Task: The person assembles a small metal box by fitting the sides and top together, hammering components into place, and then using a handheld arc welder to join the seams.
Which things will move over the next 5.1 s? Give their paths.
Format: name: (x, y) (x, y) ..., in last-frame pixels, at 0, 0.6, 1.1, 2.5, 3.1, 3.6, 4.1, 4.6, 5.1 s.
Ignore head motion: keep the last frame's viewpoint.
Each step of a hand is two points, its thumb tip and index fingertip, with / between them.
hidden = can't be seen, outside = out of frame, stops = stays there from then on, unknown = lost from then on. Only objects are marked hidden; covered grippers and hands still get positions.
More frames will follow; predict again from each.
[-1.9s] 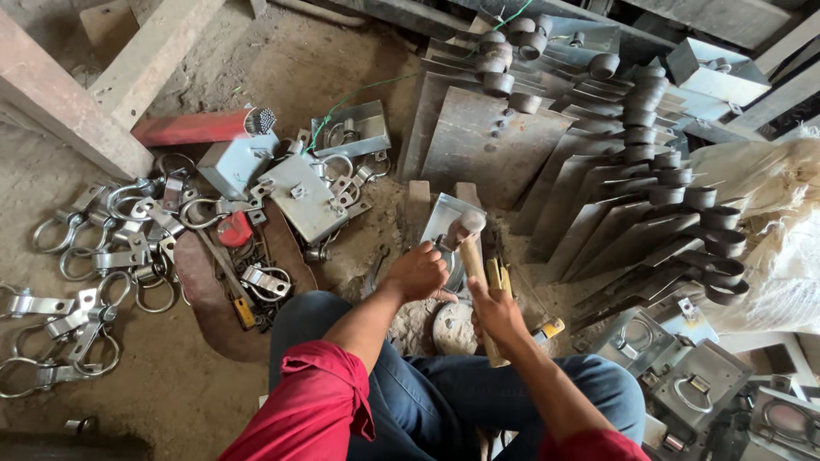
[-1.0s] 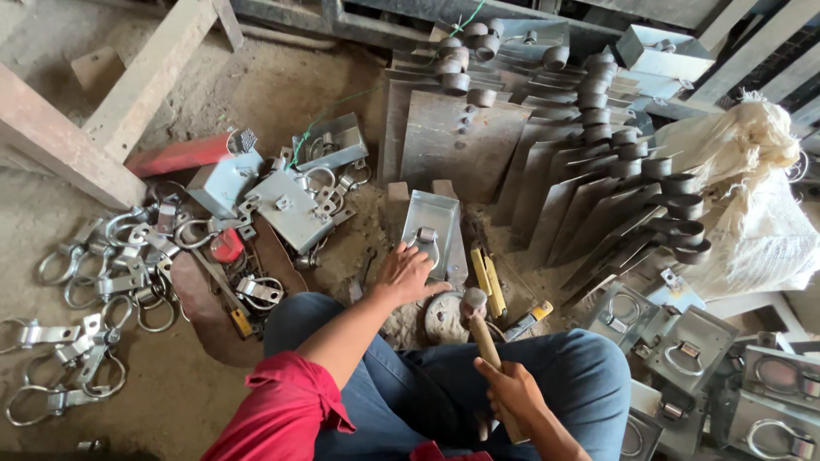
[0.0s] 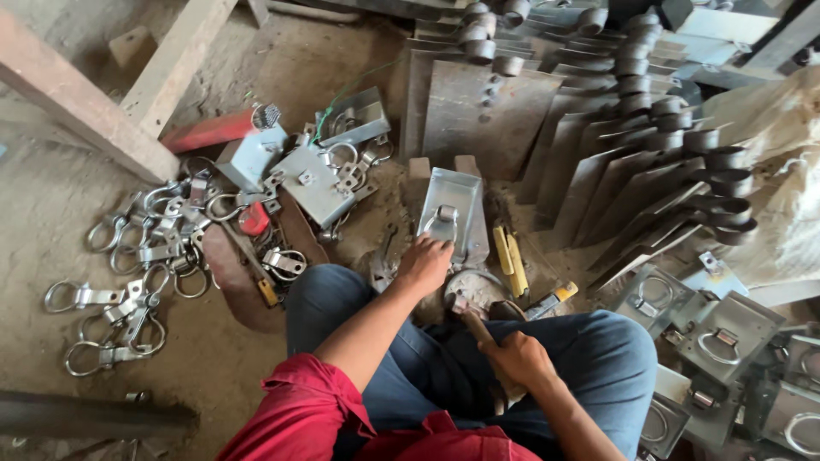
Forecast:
steel open-ended wrench: (383, 254) hidden hidden (497, 266) (510, 278) (507, 274) (527, 205) (499, 222) (518, 217)
left hand: (451, 261)/(451, 244) (372, 238)/(371, 237) (380, 241)/(378, 241) (490, 273)/(480, 270) (432, 242)/(440, 222) (417, 198)/(422, 192) (441, 201)/(436, 201) (450, 208)/(448, 205) (445, 209)/(446, 205)
right hand: (481, 344)/(501, 358) (495, 323)/(505, 330) (496, 322)/(504, 331) (488, 300)/(481, 308) (507, 297)/(494, 304) (506, 298)/(493, 296) (550, 224)/(536, 235) (508, 239)/(494, 243) (516, 235)/(506, 243)

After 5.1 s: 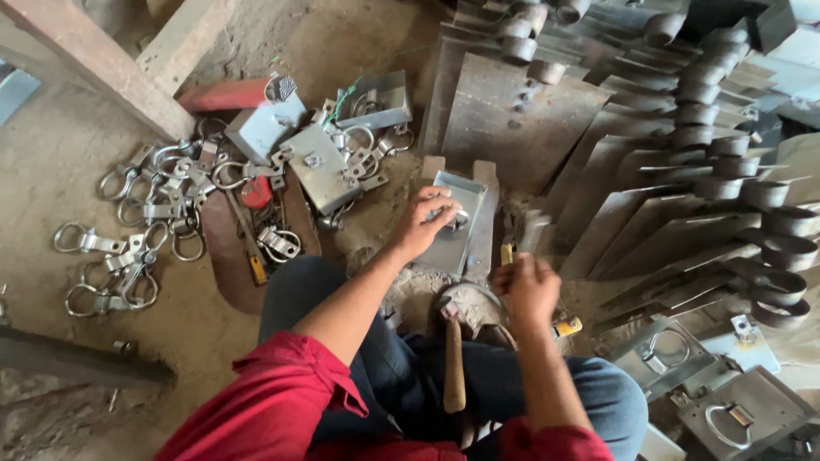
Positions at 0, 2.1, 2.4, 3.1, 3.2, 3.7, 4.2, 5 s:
open metal box with ring handle: (451, 223) (453, 217) (458, 224) (452, 217) (453, 221) (452, 228) (450, 227) (468, 222)
steel open-ended wrench: (529, 237) (553, 235) (598, 265) (622, 235) (640, 236) (746, 243) (585, 239) (502, 298)
left hand: (452, 213)/(455, 208) (450, 212)/(450, 207) (452, 211)/(455, 204) (452, 213)/(444, 190) (450, 213)/(443, 190) (446, 215)/(444, 203) (448, 208)/(439, 201) (487, 200)/(477, 197)
right hand: (524, 255)/(512, 261) (549, 269)/(541, 272) (550, 281)/(551, 280) (598, 283)/(593, 280) (706, 295)/(689, 288) (645, 280)/(648, 273) (584, 267)/(570, 270) (508, 327)/(511, 336)

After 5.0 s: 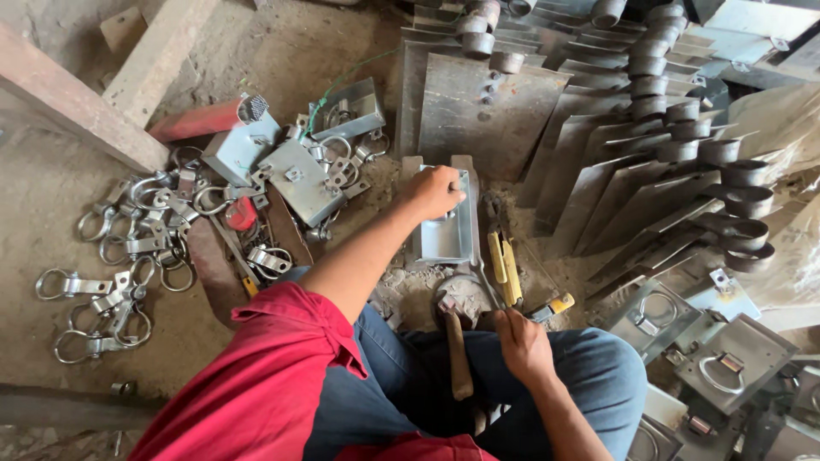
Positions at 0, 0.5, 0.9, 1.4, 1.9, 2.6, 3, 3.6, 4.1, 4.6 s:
open metal box with ring handle: (446, 220) (453, 222) (441, 226) (437, 226) (430, 223) (435, 223) (432, 229) (431, 223) (426, 222) (433, 221)
wooden-handled hammer: (456, 347) (456, 347) (456, 347) (455, 350) (501, 339) (573, 262) (497, 254) (465, 263) (519, 314) (528, 348)
steel open-ended wrench: (489, 289) (474, 308) stops
left hand: (461, 196)/(451, 194) (475, 200)/(466, 197) (447, 209)/(436, 203) (424, 209)/(425, 203) (419, 214)/(420, 208) (422, 223)/(419, 218) (426, 222)/(424, 216) (423, 211)/(423, 205) (427, 213)/(429, 205) (433, 246)/(431, 232)
right hand: (497, 316)/(503, 325) (485, 323)/(494, 328) (490, 324)/(496, 330) (435, 369)/(455, 322) (507, 372)/(515, 340) (527, 279)/(534, 273) (484, 275)/(487, 267) (456, 280)/(457, 279) (504, 333)/(512, 327) (510, 361)/(515, 347)

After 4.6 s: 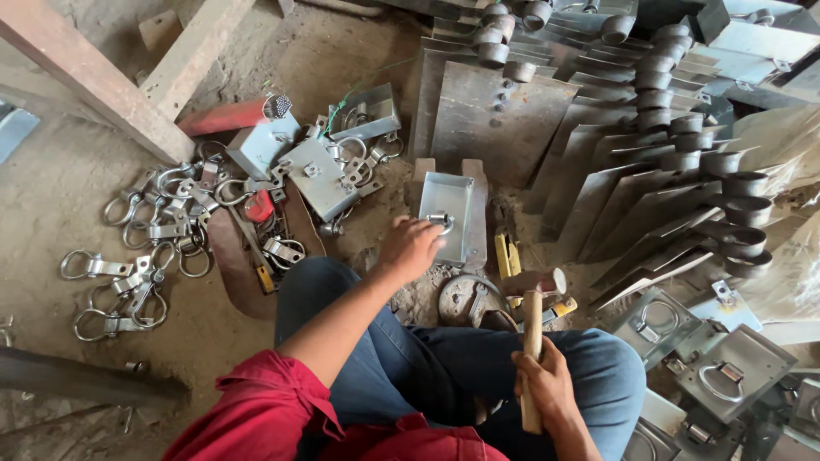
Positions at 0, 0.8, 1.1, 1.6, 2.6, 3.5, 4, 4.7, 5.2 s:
open metal box with ring handle: (445, 218) (441, 216) (429, 207) (425, 201) (439, 205) (451, 214) (441, 199) (444, 208) (443, 211)
wooden-handled hammer: (532, 339) (525, 336) (519, 332) (476, 251) (484, 340) (496, 279) (455, 226) (499, 287) (553, 354)
left hand: (444, 241)/(442, 228) (467, 252)/(446, 246) (414, 225)/(421, 233) (419, 223)/(422, 228) (452, 229)/(443, 236) (439, 264)/(432, 255) (442, 261)/(430, 250) (443, 255)/(438, 247) (452, 195)/(452, 190)
right hand: (513, 353)/(518, 341) (508, 355)/(514, 343) (505, 354)/(515, 337) (465, 274)/(484, 257) (472, 353)/(478, 352) (481, 296)/(488, 297) (449, 243)/(458, 236) (490, 300)/(495, 305) (541, 375)/(547, 360)

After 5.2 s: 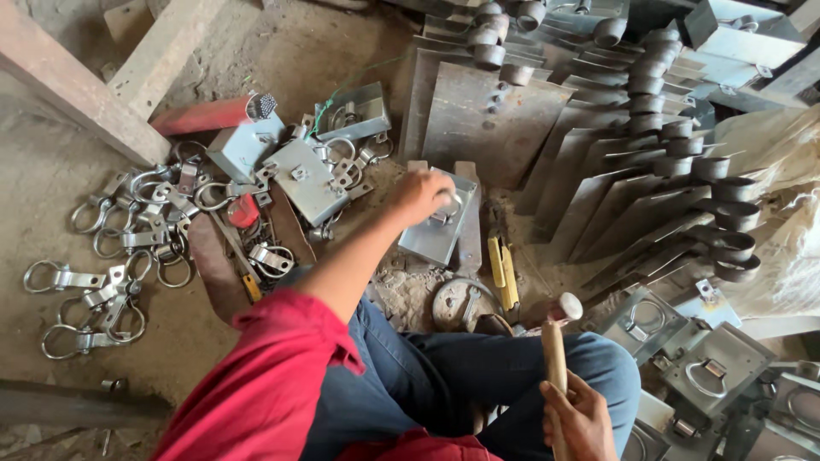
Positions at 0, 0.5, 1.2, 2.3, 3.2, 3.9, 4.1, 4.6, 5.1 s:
open metal box with ring handle: (438, 216) (438, 219) (445, 210) (444, 219) (436, 217) (415, 234) (423, 233) (408, 230) (403, 232)
wooden-handled hammer: (555, 362) (535, 361) (546, 359) (546, 363) (531, 357) (462, 317) (460, 332) stops
left hand: (447, 200)/(447, 195) (440, 174)/(447, 166) (436, 234)/(438, 234) (445, 209)/(446, 208) (433, 185)/(439, 180) (409, 236)/(410, 206) (412, 231)/(422, 206) (393, 235)/(366, 184) (392, 238)/(371, 211)
right hand: (543, 384)/(547, 367) (527, 394)/(533, 372) (536, 381)/(543, 368) (535, 385)/(541, 376) (525, 380)/(530, 373) (475, 331)/(470, 319) (448, 313)/(467, 279) (428, 262)/(441, 238) (428, 284)/(443, 251)

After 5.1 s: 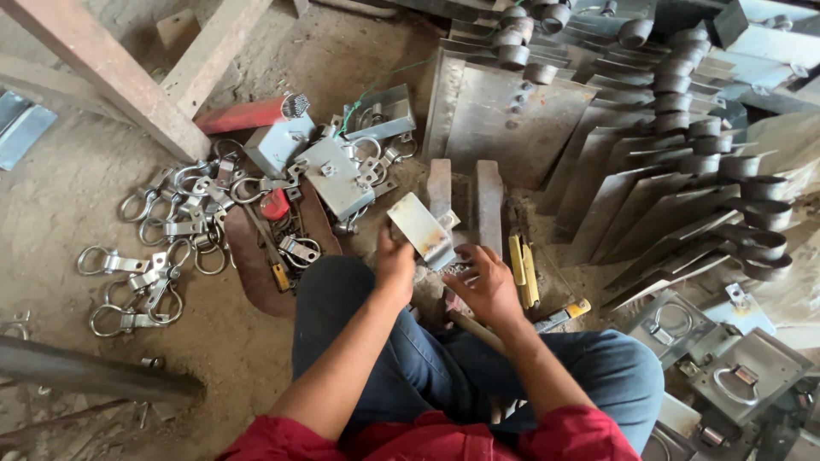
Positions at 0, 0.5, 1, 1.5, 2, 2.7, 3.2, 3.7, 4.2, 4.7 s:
open metal box with ring handle: (423, 230) (440, 225) (413, 219) (432, 217) (425, 217) stops
yellow and black welding electrode holder: (564, 315) (564, 315) (538, 319) (569, 313) (566, 322) (667, 214) (546, 276) (514, 299) (479, 294) (489, 293)
left hand: (411, 236)/(392, 210) (439, 213)/(418, 204) (396, 202)/(385, 203) (426, 206)/(420, 207) (421, 208)/(425, 210) (417, 195)/(422, 194) stops
right hand: (446, 279)/(460, 248) (527, 282)/(538, 262) (551, 281)/(562, 292) (527, 322)/(547, 303) (539, 337)/(552, 338) (629, 237)/(640, 241) (531, 298)/(558, 284) (483, 311)/(513, 299) (451, 312)/(489, 292) (452, 310)/(489, 290)

